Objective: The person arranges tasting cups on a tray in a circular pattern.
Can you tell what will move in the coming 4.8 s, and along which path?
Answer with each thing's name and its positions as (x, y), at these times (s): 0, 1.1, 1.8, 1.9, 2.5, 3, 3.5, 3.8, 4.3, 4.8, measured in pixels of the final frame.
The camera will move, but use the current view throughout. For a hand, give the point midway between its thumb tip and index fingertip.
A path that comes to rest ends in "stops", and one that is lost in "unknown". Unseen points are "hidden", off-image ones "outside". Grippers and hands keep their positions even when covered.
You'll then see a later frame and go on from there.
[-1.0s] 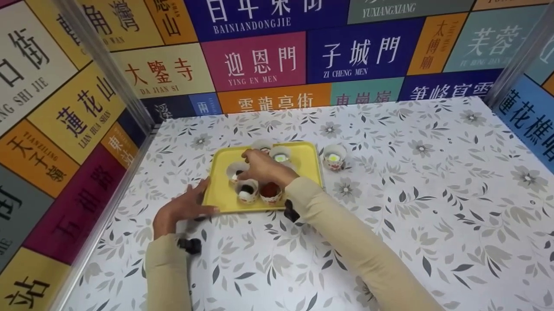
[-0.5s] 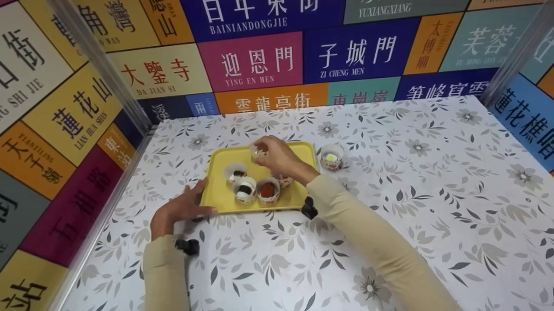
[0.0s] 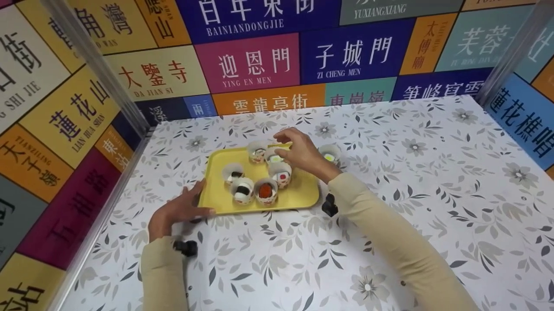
paper cup with yellow-green-centered sushi: (330, 155) (330, 155) (330, 155) (329, 156) (328, 156) (328, 156) (323, 149) (315, 146) (296, 137) (268, 146)
right hand: (280, 141) (321, 137) (328, 146) (328, 146) (332, 149) (331, 148) (325, 142) (317, 138) (299, 131) (270, 140)

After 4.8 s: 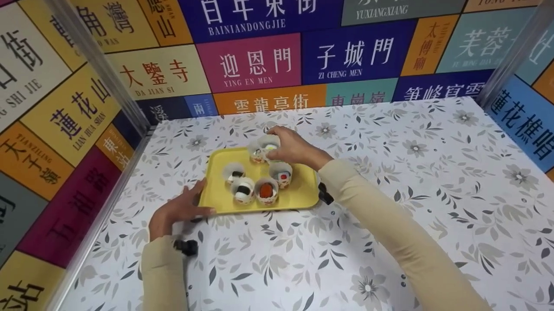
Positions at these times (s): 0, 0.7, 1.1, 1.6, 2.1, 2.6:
paper cup with yellow-green-centered sushi: (269, 146) (241, 144) (238, 145) (235, 149) (239, 152) (241, 156)
right hand: (271, 140) (246, 138) (242, 140) (240, 144) (243, 148) (246, 147)

